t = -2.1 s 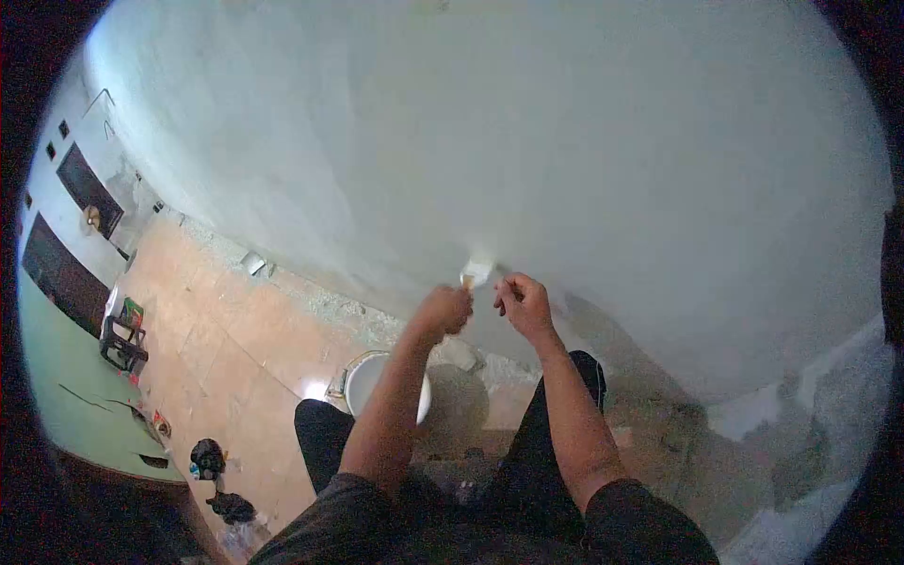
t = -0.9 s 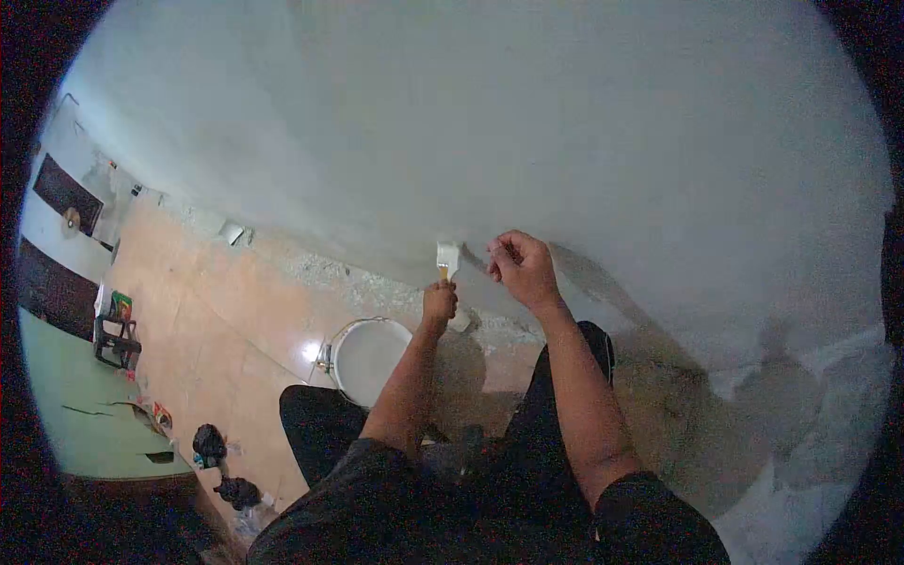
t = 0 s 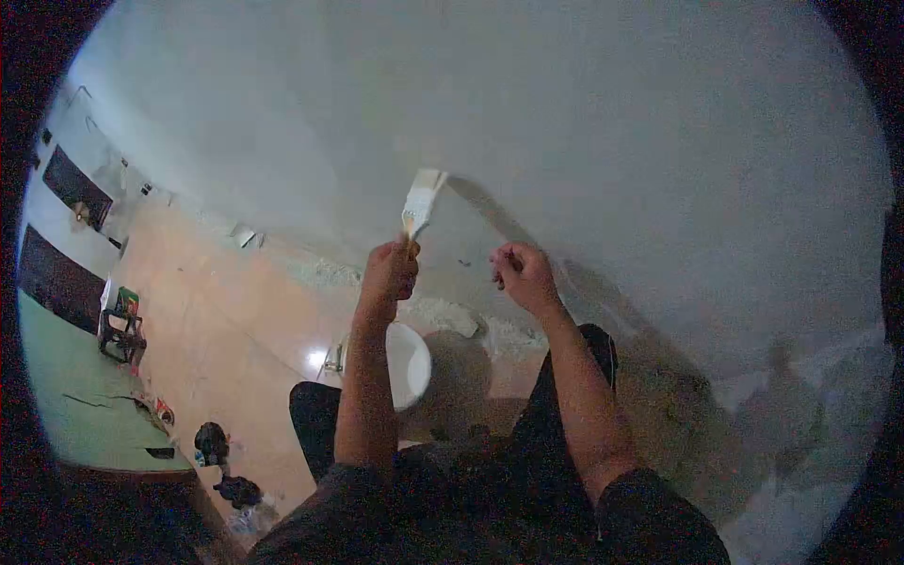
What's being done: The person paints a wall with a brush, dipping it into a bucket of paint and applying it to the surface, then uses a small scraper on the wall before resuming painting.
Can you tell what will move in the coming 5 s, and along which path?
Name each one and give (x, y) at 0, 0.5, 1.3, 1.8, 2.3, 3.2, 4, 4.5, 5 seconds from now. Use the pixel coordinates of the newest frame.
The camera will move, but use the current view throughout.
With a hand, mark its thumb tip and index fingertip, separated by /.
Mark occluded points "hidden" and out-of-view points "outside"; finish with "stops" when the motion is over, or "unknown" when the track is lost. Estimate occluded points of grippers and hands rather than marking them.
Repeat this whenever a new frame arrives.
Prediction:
paintbrush with yellow and orange handle: (417, 216) (448, 267) (423, 223) (459, 265) (443, 243) (453, 276) (414, 198) (453, 252) (438, 234)
left hand: (407, 235)/(417, 255) (446, 278)/(453, 290) (414, 240)/(421, 265) (457, 273)/(466, 286) (447, 260)/(440, 270) (455, 291)/(453, 300) (406, 209)/(406, 230) (454, 264)/(458, 278) (441, 253)/(433, 262)

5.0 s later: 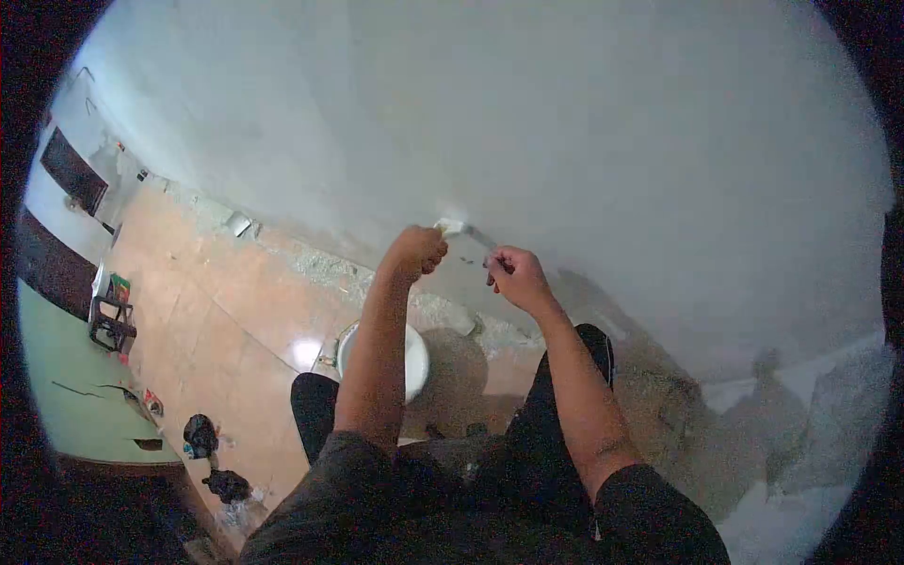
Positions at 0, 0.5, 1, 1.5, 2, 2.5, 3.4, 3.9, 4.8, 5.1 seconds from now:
paintbrush with yellow and orange handle: (445, 229) (447, 239) (435, 276) (406, 285) (408, 324) (397, 360) (401, 357) (403, 355) (443, 367) (440, 370)
left hand: (446, 249)/(439, 257) (443, 252)/(453, 266) (435, 294)/(438, 308) (410, 309)/(428, 313) (336, 331)/(332, 324) (331, 341)/(330, 336) (335, 334)/(333, 327) (342, 334)/(339, 328) (375, 340)/(370, 336) (375, 337)/(370, 333)
right hand: (489, 261)/(490, 269) (487, 261)/(490, 270) (472, 305)/(479, 310) (418, 326)/(414, 324) (434, 346)/(440, 346) (411, 363)/(417, 358) (401, 358)/(407, 358) (405, 355)/(407, 358) (452, 382)/(458, 380) (455, 383)/(458, 382)

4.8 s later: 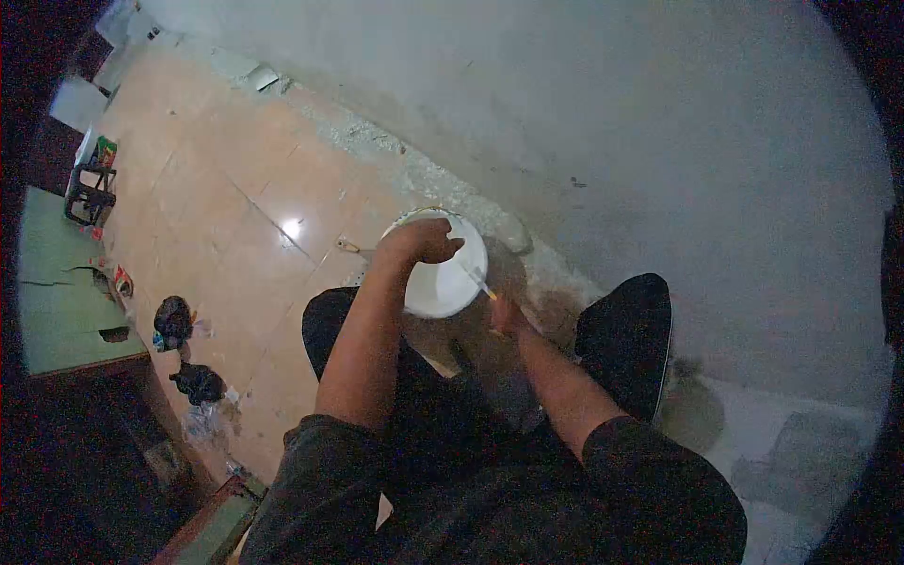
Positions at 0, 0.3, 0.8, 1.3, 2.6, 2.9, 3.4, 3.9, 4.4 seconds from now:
paintbrush with yellow and orange handle: (479, 281) (476, 284) (476, 285) (475, 284) (587, 261) (617, 238) (776, 118) hidden (804, 181)
left hand: (459, 243)/(443, 235) (462, 241)/(446, 232) (469, 232)/(463, 220) (446, 232)/(437, 223) (590, 308)/(582, 300) (615, 276)/(612, 289) (769, 148)/(749, 175) unknown
right hand: (486, 300)/(491, 299) (490, 302)/(492, 301) (492, 304)/(497, 301) (486, 305)/(488, 305) (567, 324)/(586, 304) (608, 322)/(629, 295) (698, 299)/(708, 286) (765, 287)/(764, 269) (788, 306)/(826, 259)

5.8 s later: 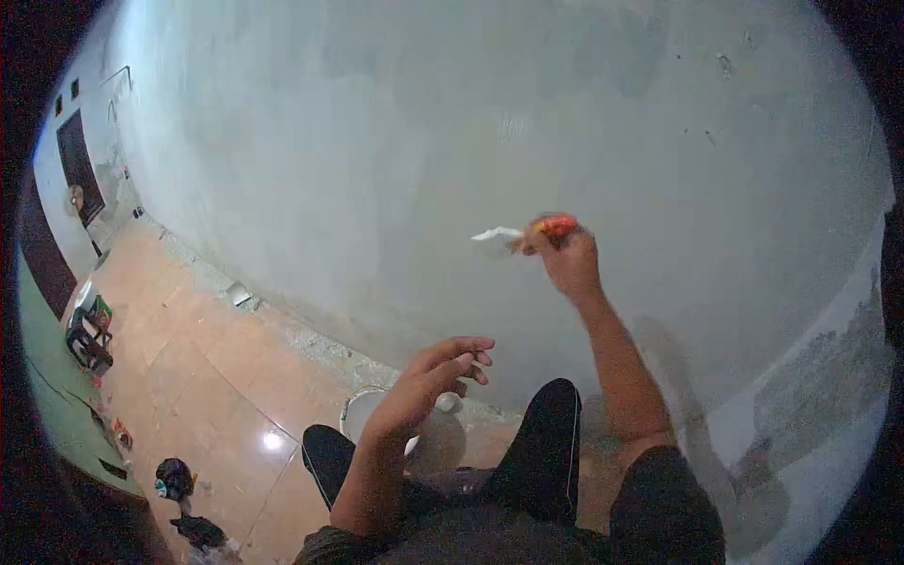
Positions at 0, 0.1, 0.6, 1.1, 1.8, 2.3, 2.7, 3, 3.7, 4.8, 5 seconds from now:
paintbrush with yellow and orange handle: (520, 237) (524, 203) (510, 142) (510, 143) (523, 191) (530, 165) (508, 179) (491, 95) (495, 81) (524, 141) (499, 231)
left hand: (471, 359)/(489, 347) (472, 356)/(489, 346) (484, 346)/(501, 335) (480, 345)/(499, 335) (491, 350)/(510, 340) (490, 340)/(493, 322) (466, 333)/(476, 315) (482, 338)/(490, 319) (486, 345)/(494, 333) (497, 352)/(507, 341) (483, 347)/(496, 333)
right hand: (533, 232)/(534, 229) (534, 192)/(538, 187) (515, 166)/(505, 156) (510, 153)/(514, 148) (525, 201)/(532, 199) (523, 203)/(529, 197) (513, 185)/(509, 179) (499, 106)/(495, 104) (501, 101)/(502, 98) (519, 177)/(519, 172) (504, 254)/(501, 252)

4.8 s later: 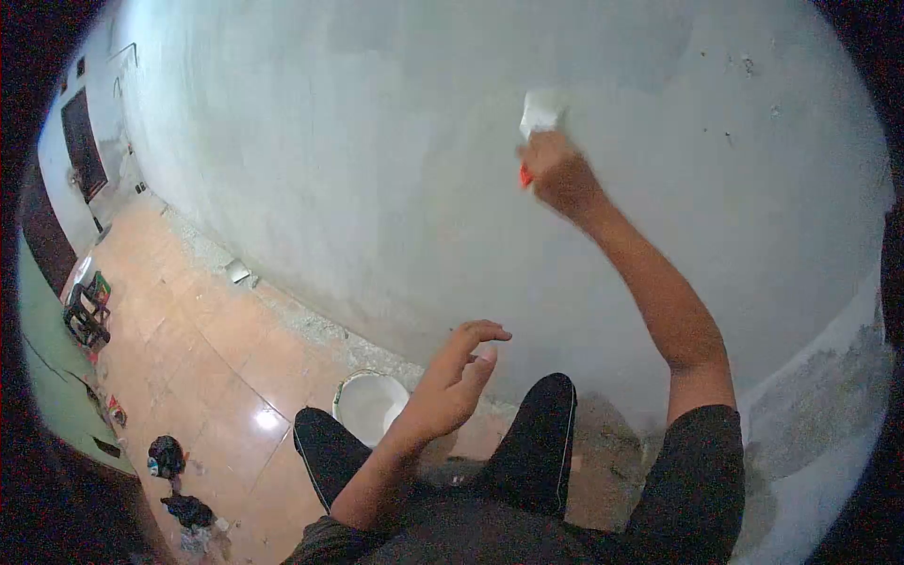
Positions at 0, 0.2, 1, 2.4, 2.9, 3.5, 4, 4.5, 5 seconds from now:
paintbrush with yellow and orange handle: (537, 130) (505, 222) (493, 221) (516, 198) (500, 265) (510, 242) (511, 307) (523, 259) (516, 298)
left hand: (496, 353)/(506, 341) (481, 347)/(496, 332) (478, 358)/(490, 341) (477, 378)/(490, 366) (481, 372)/(491, 363) (472, 388)/(484, 380) (486, 389)/(497, 380) (499, 396)/(508, 390) (499, 393)/(511, 387)
right hand: (529, 167)/(530, 162) (509, 246)/(505, 244) (496, 251)/(491, 249) (517, 202)/(518, 197) (494, 293)/(491, 284) (514, 260)/(507, 251) (505, 334)/(503, 328) (530, 267)/(524, 263) (506, 326)/(505, 315)

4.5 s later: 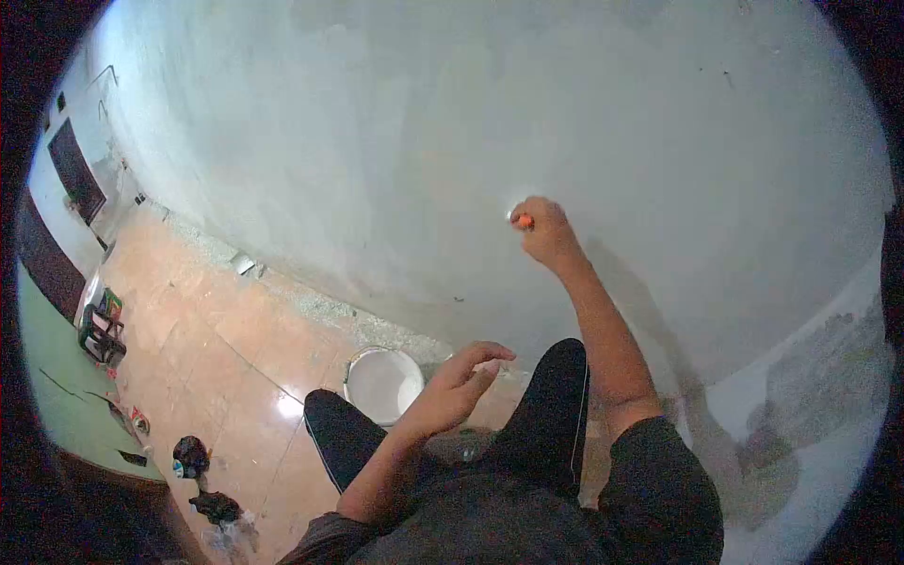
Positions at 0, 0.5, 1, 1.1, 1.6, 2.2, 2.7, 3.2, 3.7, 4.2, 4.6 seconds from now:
paintbrush with yellow and orange handle: (518, 216) (516, 258) (501, 220) (505, 195) (478, 249) (487, 68) (456, 329) (453, 352) (438, 367) (410, 373) hidden
left hand: (496, 366)/(508, 359) (497, 364)/(511, 356) (484, 367)/(498, 357) (483, 363)/(496, 355) (465, 335)/(481, 324) (478, 340)/(494, 326) (445, 355)/(456, 350) (482, 352)/(485, 351) (426, 345)/(426, 345) (367, 335)/(368, 337) (362, 334)/(363, 335)
right hand: (527, 224)/(520, 220) (509, 289)/(507, 278) (506, 240)/(496, 225) (505, 233)/(491, 215) (484, 256)/(476, 252) (492, 98)/(479, 80) (462, 332)/(458, 327) (457, 365)/(455, 352) (440, 361)/(445, 364) (411, 372)/(412, 367) (394, 376)/(395, 376)

